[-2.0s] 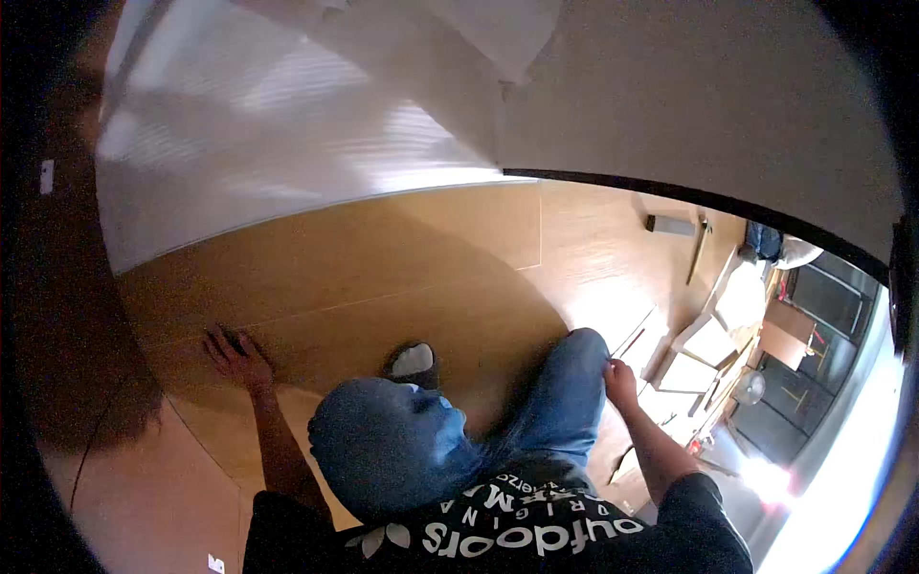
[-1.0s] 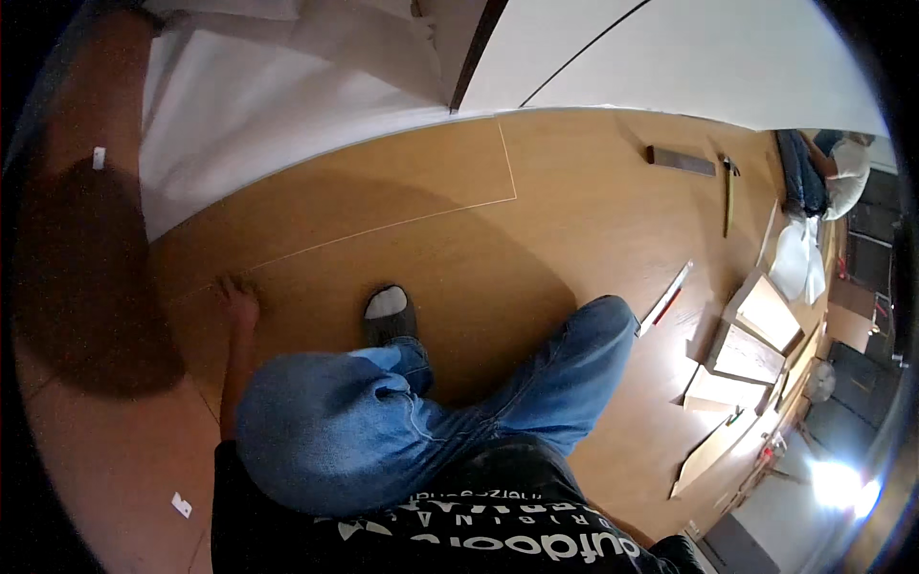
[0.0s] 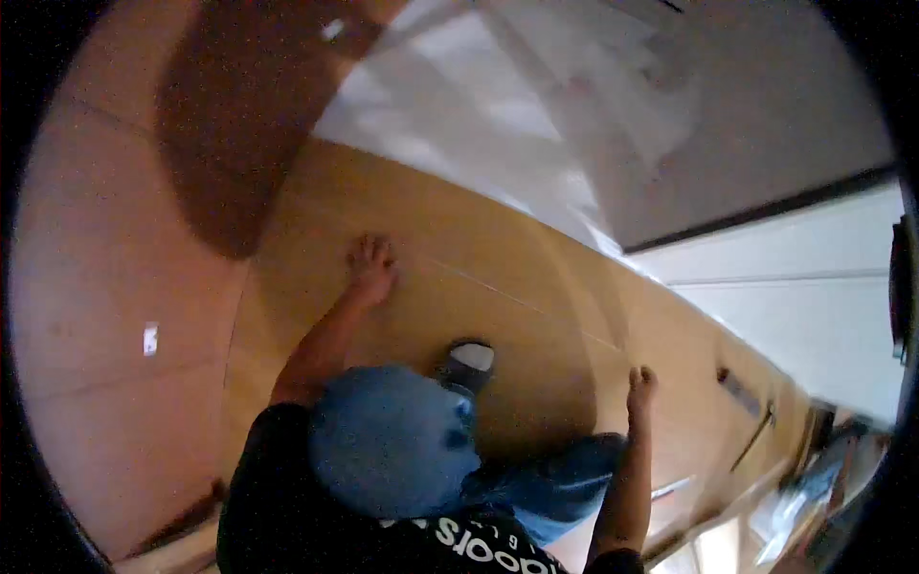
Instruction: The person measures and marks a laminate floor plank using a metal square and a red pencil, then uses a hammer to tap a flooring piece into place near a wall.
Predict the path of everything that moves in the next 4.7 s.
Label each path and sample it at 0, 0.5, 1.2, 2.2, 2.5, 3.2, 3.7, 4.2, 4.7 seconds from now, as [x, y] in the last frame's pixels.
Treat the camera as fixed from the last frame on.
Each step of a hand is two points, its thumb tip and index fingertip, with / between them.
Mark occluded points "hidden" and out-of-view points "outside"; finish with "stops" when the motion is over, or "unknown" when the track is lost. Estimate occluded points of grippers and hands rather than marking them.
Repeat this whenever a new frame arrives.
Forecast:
metal try square: [668, 488] [668, 488] [668, 488] [635, 463] [624, 478] [706, 471] [579, 297] [579, 280] [580, 287]
red pencil: [662, 495] [662, 495] [662, 495] [639, 468] [629, 491] [695, 497] [581, 334] [590, 316] [633, 436]
left hand: [395, 264]/[387, 241] [355, 266]/[346, 237] [364, 269]/[355, 235] [367, 269]/[374, 238] [414, 295]/[426, 264] [577, 239]/[582, 217] [594, 206]/[604, 181] [511, 337]/[521, 317] [510, 335]/[521, 320]
right hand: [634, 368]/[634, 365] [600, 329]/[600, 333] [603, 333]/[602, 336] [621, 466]/[638, 467] [620, 483]/[618, 492] [682, 483]/[680, 480] [570, 337]/[569, 337] [577, 330]/[586, 319] [629, 446]/[633, 437]

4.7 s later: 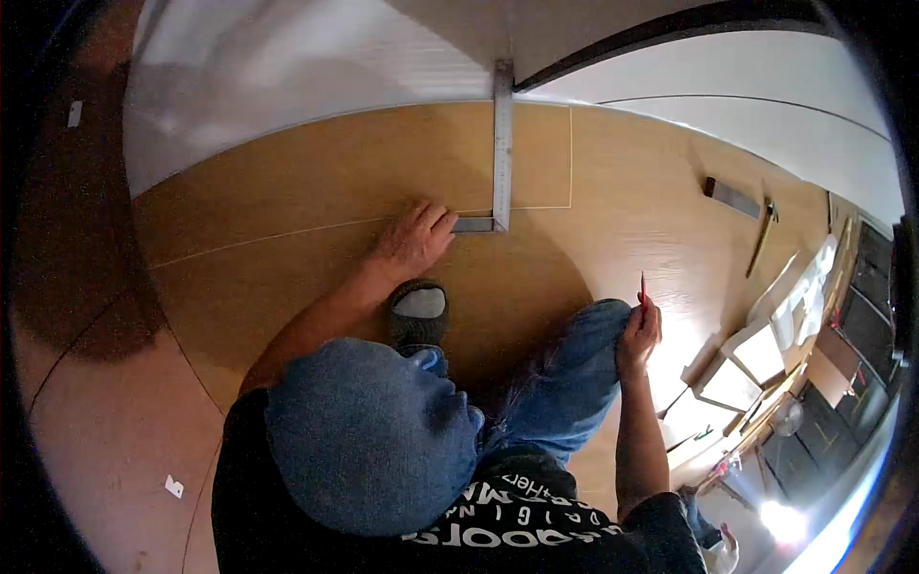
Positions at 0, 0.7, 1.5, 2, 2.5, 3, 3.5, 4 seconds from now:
left hand: [450, 239]/[453, 216] [468, 238]/[477, 198] [488, 231]/[506, 184] [485, 230]/[505, 184] unknown

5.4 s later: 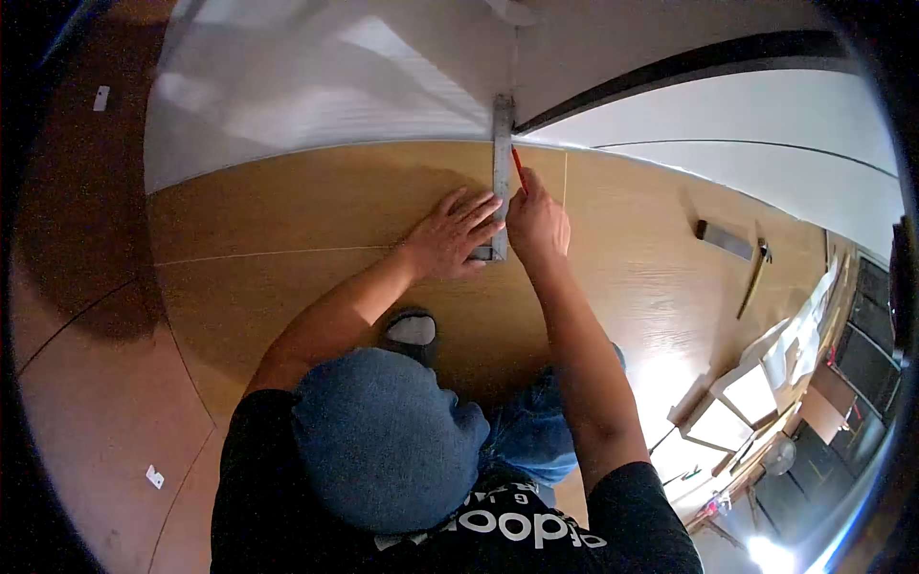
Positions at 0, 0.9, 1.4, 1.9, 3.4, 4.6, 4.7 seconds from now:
metal try square: [501, 179] [501, 180] [502, 180] [503, 180] [577, 267] [570, 261] [567, 260]
red pencil: [520, 172] [518, 173] [519, 167] [521, 203] [620, 225] [577, 243] [577, 243]
laminate floor plank: [359, 195] [359, 195] [359, 195] [359, 195] [365, 189] [336, 256] [333, 257]
right hand: [517, 196]/[524, 172] [518, 198]/[523, 178] [521, 190]/[524, 169] [529, 226]/[529, 208] [589, 218]/[589, 230] [573, 262]/[591, 248] [560, 256]/[584, 238]

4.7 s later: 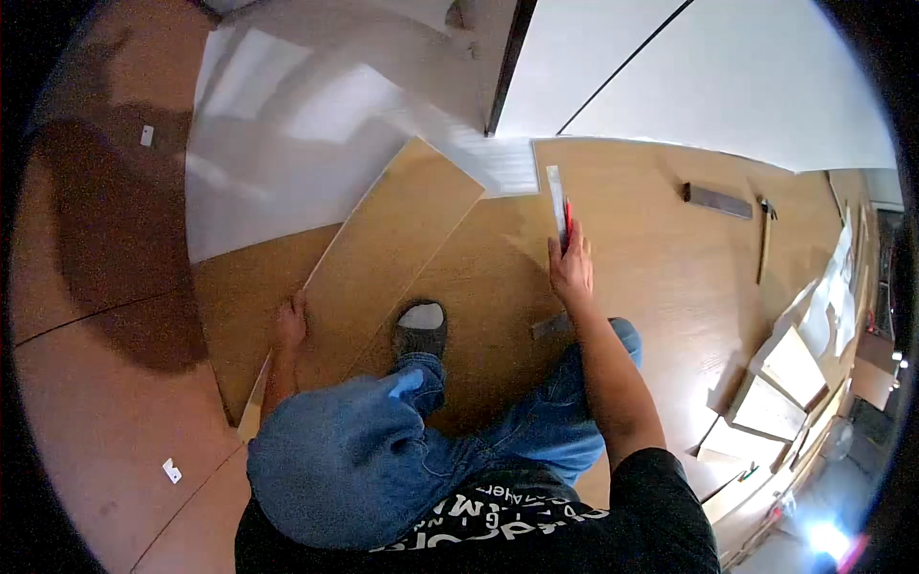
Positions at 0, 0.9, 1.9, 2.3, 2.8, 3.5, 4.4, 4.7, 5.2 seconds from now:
metal try square: [561, 241] [548, 212] [542, 206] stops
red pencil: [567, 224] [555, 204] [558, 200] [573, 203] [575, 225] [557, 231] [554, 240] stops
left hand: [300, 293]/[292, 315] [513, 183]/[507, 169] [535, 160]/[531, 146] stops
right hand: [554, 238]/[575, 220] [551, 223]/[560, 208] [555, 217]/[561, 203] [581, 209]/[584, 193] [570, 210]/[563, 205] [550, 214]/[549, 211] [537, 215]/[545, 215] stops

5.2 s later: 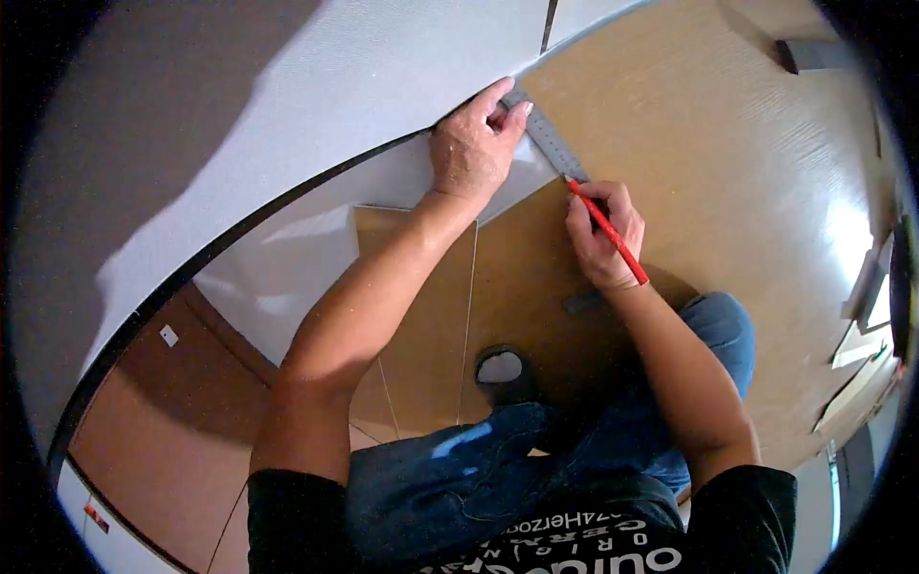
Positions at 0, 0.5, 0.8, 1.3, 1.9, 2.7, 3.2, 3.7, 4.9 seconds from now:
metal try square: [573, 169] [574, 177] [594, 218] [565, 502] outside outside outside outside outside
red pencil: [606, 230] [631, 217] [634, 211] [639, 439] outside [624, 519] [620, 513] [682, 531] [650, 518]
left hand: [527, 109]/[507, 85] [530, 116]/[508, 99] [520, 134]/[510, 129] [509, 533]/[532, 486] outside outside outside outside outside
right hand: [573, 199]/[584, 188] [603, 178]/[593, 168] [610, 188]/[605, 173] [564, 478]/[555, 467] outside [546, 567]/[549, 552] [531, 570]/[555, 542] outside/[574, 564] outside/[542, 566]

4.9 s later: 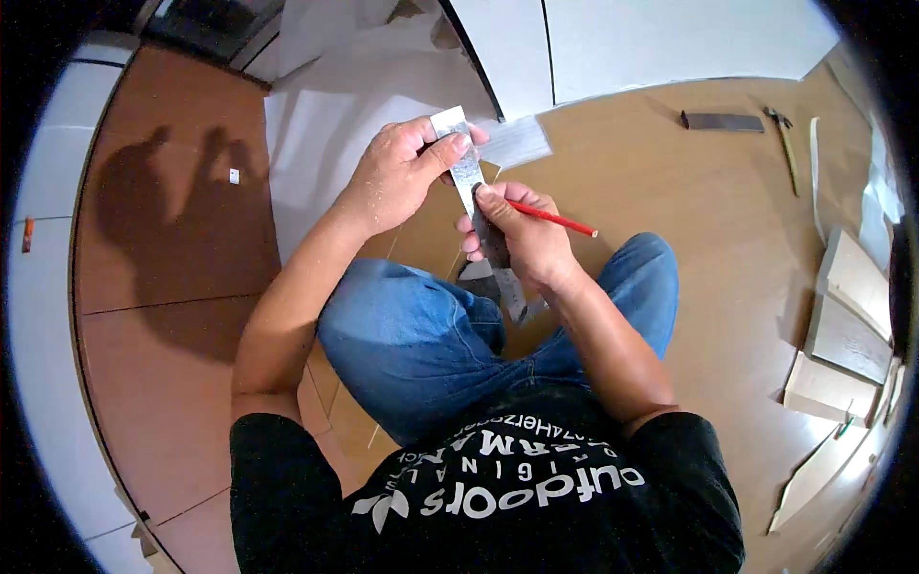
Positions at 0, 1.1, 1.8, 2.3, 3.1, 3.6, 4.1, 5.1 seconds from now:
metal try square: [481, 212] [463, 208] [445, 197] [471, 193] [333, 161] [452, 202] [458, 179] [461, 162]
red pencil: [551, 218] [532, 190] [521, 245] [520, 242] [688, 244] [701, 258] [701, 258] hidden
claw hammer: [787, 149] [787, 149] [787, 149] [787, 149] [787, 149] [787, 149] [823, 141] [571, 140]
left hand: [465, 141]/[477, 141] [440, 133]/[459, 132] [378, 100]/[404, 102] [459, 142]/[481, 145] [351, 123]/[356, 142] [469, 193]/[463, 206] [489, 162]/[484, 172] [508, 155]/[488, 156]
right hand: [483, 187]/[471, 198] [457, 171]/[451, 200] [473, 225]/[465, 235] [469, 210]/[462, 219] [696, 255]/[708, 251] [729, 276]/[733, 271] [825, 178]/[840, 180] [608, 188]/[617, 178]

